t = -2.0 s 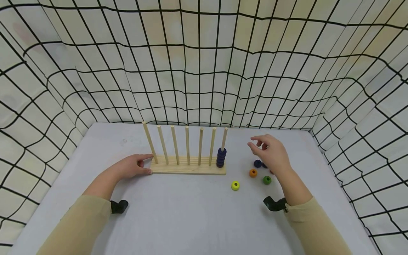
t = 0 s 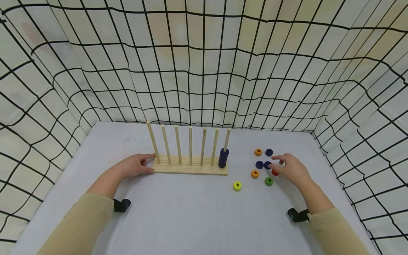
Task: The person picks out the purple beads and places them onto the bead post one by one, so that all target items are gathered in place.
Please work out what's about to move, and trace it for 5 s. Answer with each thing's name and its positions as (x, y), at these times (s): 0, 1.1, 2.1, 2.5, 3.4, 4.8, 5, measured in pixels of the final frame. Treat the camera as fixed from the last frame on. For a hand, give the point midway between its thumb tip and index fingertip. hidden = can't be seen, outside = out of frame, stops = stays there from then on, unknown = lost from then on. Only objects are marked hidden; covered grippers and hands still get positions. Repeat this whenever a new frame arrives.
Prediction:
purple bead: (268, 165) (267, 165) (270, 158) (268, 157) (262, 152) (251, 144) (249, 143)
right hand: (262, 163) (259, 165) (262, 159) (261, 158) (254, 153) (243, 145) (241, 143)

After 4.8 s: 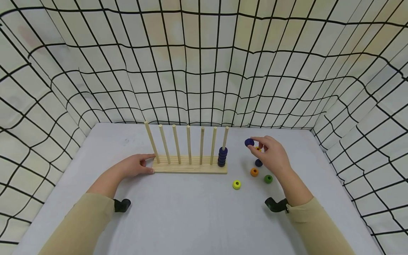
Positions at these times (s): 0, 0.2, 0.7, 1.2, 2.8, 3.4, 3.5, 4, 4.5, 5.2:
purple bead: (249, 142) (247, 141) (243, 135) (238, 129) (227, 127) (227, 129) (227, 129) (227, 129) (224, 147) (224, 147)
right hand: (241, 143) (239, 141) (234, 136) (229, 130) (218, 127) (217, 129) (218, 129) (218, 129) (219, 128) (222, 129)

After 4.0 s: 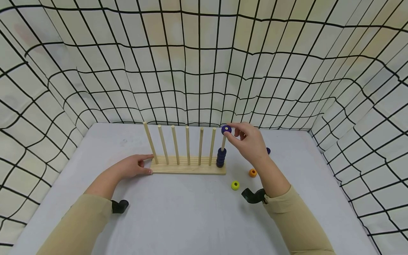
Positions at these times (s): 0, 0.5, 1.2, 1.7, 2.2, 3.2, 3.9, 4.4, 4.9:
purple bead: (226, 130) (223, 147) stops
right hand: (217, 129) (218, 129) (221, 129) (224, 131) (229, 133) (239, 144) (245, 152) (248, 159) (249, 163)

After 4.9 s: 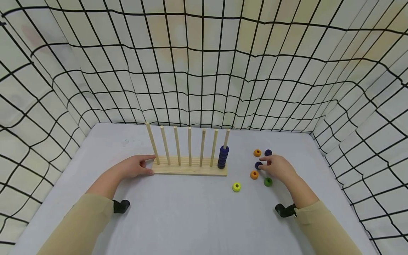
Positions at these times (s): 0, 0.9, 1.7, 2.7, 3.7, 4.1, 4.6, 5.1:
purple bead: (258, 165) (259, 165) (259, 160) (255, 154) (249, 147) (247, 142) (242, 138) (238, 131)
right hand: (250, 164) (250, 166) (251, 160) (247, 155) (241, 147) (238, 143) (234, 138) (229, 132)

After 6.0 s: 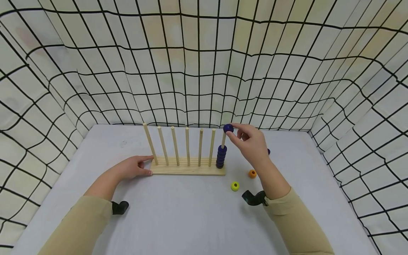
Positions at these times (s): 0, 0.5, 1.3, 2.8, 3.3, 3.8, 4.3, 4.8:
purple bead: (228, 129) (226, 129) (225, 130) (223, 145) stops
right hand: (220, 129) (218, 129) (217, 131) (218, 131) (220, 131) (224, 132) (230, 134) (237, 137)

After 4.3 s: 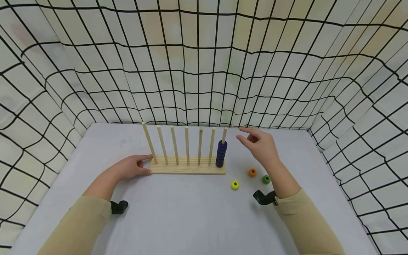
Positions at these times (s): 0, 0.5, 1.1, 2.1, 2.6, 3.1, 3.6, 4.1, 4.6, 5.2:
right hand: (230, 133) (237, 135) (249, 139) (260, 147) (259, 149) (259, 150) (259, 151) (259, 151) (259, 150) (258, 146)

